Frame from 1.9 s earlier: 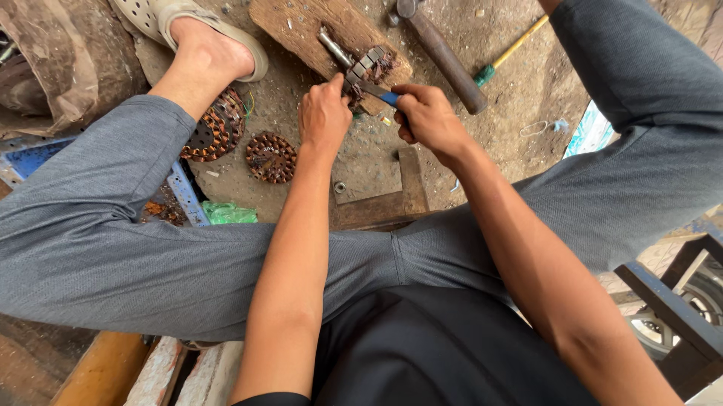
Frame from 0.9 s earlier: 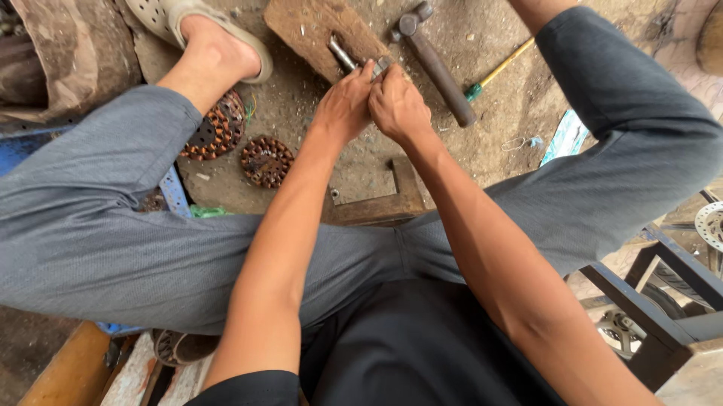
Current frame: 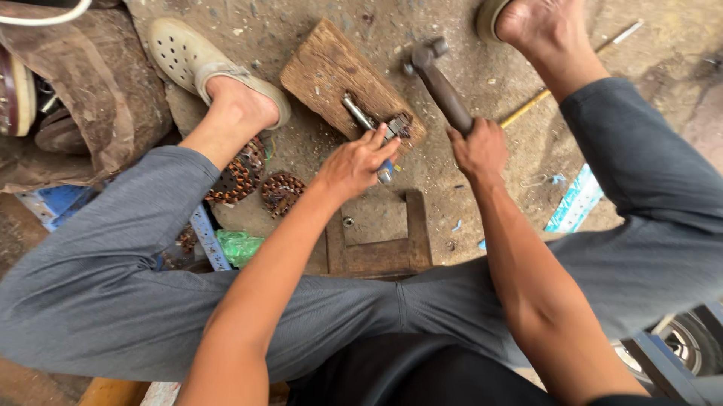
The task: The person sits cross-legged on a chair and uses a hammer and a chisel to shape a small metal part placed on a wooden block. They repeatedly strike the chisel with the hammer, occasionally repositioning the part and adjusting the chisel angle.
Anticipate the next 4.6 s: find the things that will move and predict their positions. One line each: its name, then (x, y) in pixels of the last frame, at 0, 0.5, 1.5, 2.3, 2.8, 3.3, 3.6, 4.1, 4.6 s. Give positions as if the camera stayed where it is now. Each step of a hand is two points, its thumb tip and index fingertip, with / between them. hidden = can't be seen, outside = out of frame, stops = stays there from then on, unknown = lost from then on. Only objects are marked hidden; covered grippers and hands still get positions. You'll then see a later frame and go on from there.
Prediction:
ball-peen hammer with wooden handle: (444, 94) (457, 206) (508, 209) (506, 201) (506, 199) (497, 202) (503, 206) (507, 212) (502, 209)
chisel with blue grip: (385, 166) (386, 150) (363, 132) (372, 159) (368, 137) (342, 128) (356, 151) (372, 165) (373, 164)
left hand: (387, 154)/(399, 138) (378, 157)/(399, 134) (379, 139)/(379, 131) (384, 161)/(391, 146) (383, 146)/(382, 119) (360, 124)/(360, 119) (371, 145)/(369, 141) (384, 156)/(383, 148) (385, 155)/(386, 144)
right hand: (445, 127)/(469, 127) (477, 278)/(498, 264) (492, 271)/(494, 277) (499, 259)/(498, 264) (495, 256)/(494, 264) (491, 253)/(490, 262) (493, 251)/(492, 259) (499, 251)/(496, 257) (493, 251)/(493, 259)

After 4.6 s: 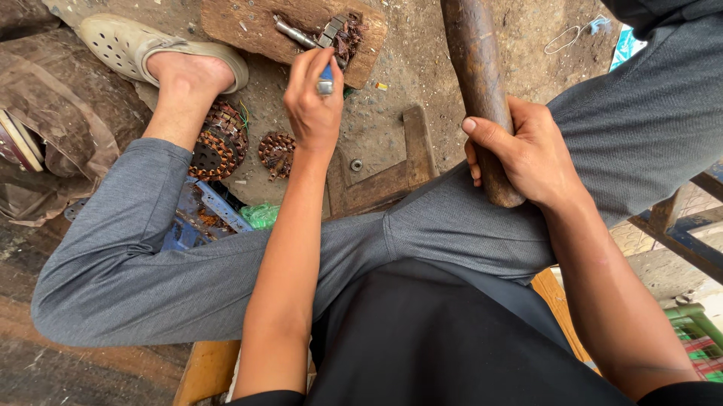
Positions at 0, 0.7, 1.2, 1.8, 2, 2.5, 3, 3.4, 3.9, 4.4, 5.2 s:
ball-peen hammer with wooden handle: (478, 68) (462, 71) (398, 69) (384, 102) (405, 59) (390, 85) (395, 59) (420, 79) outside outside outside
chisel with blue grip: (327, 77) (308, 61) (326, 57) (339, 49) (344, 46) (346, 45) (343, 46) (346, 46) (344, 35) (287, 23) (341, 50)
left hand: (336, 61)/(330, 47) (325, 44)/(313, 12) (331, 46)/(313, 16) (343, 49)/(328, 20) (341, 39)/(324, 14) (343, 44)/(326, 5) (350, 45)/(315, 3) (347, 49)/(322, 10) (347, 32)/(331, 19) (281, 6)/(287, 7) (339, 35)/(325, 18)
right hand: (467, 121)/(475, 133) (456, 133)/(469, 143) (436, 156)/(443, 104) (432, 148)/(438, 100) (450, 129)/(464, 88) (442, 136)/(458, 98) (439, 124)/(458, 86) (421, 138)/(437, 108) (473, 42)/(489, 42) (468, 51)/(479, 59) (459, 65)/(473, 69)

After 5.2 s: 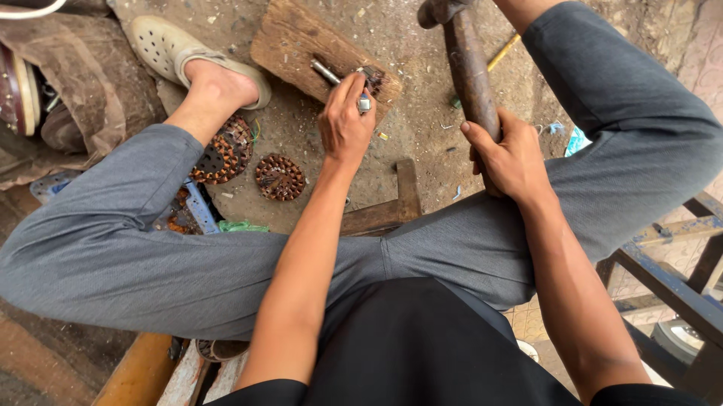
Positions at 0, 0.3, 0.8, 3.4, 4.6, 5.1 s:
ball-peen hammer with wooden handle: (471, 77) (459, 80) (442, 94) (470, 130) (428, 139) (415, 133)
chisel with blue grip: (364, 99) (364, 94) (315, 96) (364, 125) (363, 99) (333, 99)
left hand: (365, 88)/(357, 72) (366, 87)/(345, 62) (307, 76)/(318, 72) (371, 110)/(360, 114) (372, 99)/(355, 80) (361, 100)/(352, 75)
right hand: (464, 126)/(473, 133) (462, 138)/(478, 140) (455, 142)/(474, 137) (463, 143)/(481, 128) (457, 174)/(479, 152) (438, 173)/(470, 157)

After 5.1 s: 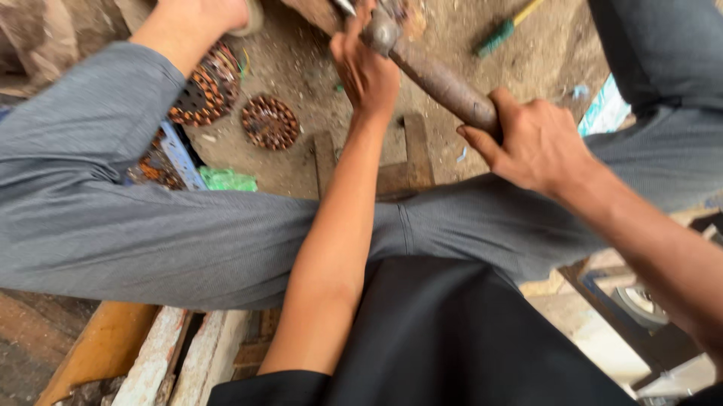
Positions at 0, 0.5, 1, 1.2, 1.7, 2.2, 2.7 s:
ball-peen hammer with wooden handle: (441, 82) (445, 71) (502, 1) outside outside stops
chisel with blue grip: (343, 30) (308, 26) (274, 22) (271, 15) (467, 94) (462, 14) (430, 21)
left hand: (376, 35)/outside (384, 27)/(383, 31) outside/(279, 10) outside/(284, 1) (461, 76)/(459, 85) outside (358, 10)/(354, 26)
right hand: (466, 133)/(502, 117) (478, 129)/(517, 116) (492, 25)/(504, 47) (489, 38)/(514, 39) (462, 19)/(430, 64) (472, 31)/outside (466, 20)/(470, 8)

